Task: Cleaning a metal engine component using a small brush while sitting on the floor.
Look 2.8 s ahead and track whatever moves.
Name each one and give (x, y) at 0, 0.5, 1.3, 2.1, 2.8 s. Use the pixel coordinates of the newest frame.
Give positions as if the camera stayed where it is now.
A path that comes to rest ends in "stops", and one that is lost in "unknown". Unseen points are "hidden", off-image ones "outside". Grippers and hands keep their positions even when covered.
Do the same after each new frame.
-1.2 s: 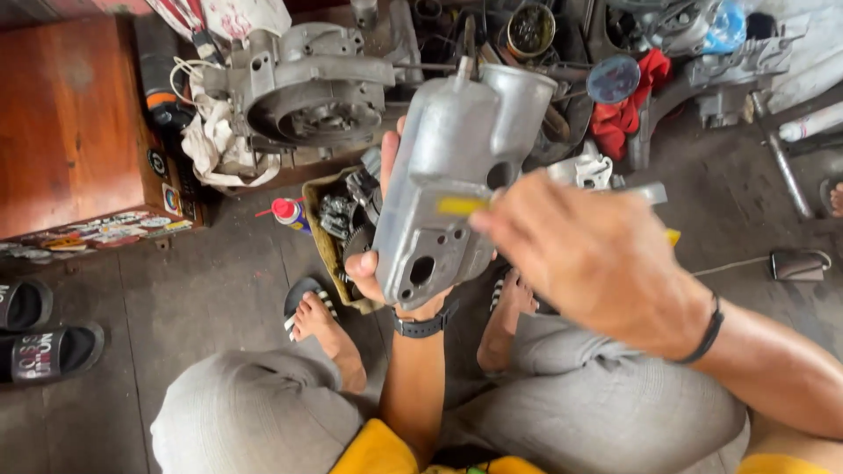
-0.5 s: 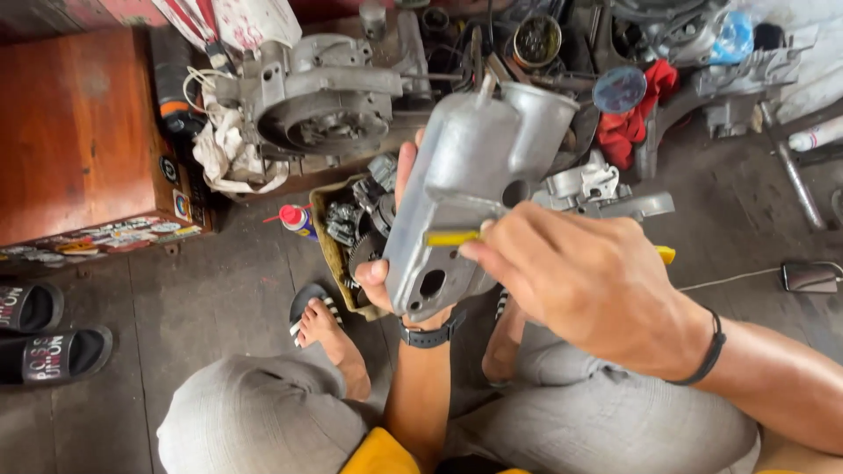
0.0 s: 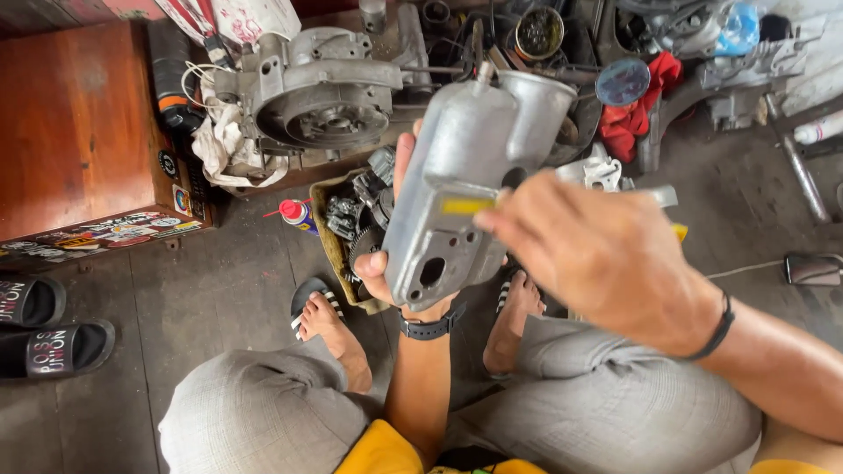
small yellow brush: (476, 205) (478, 207) (484, 218) stops

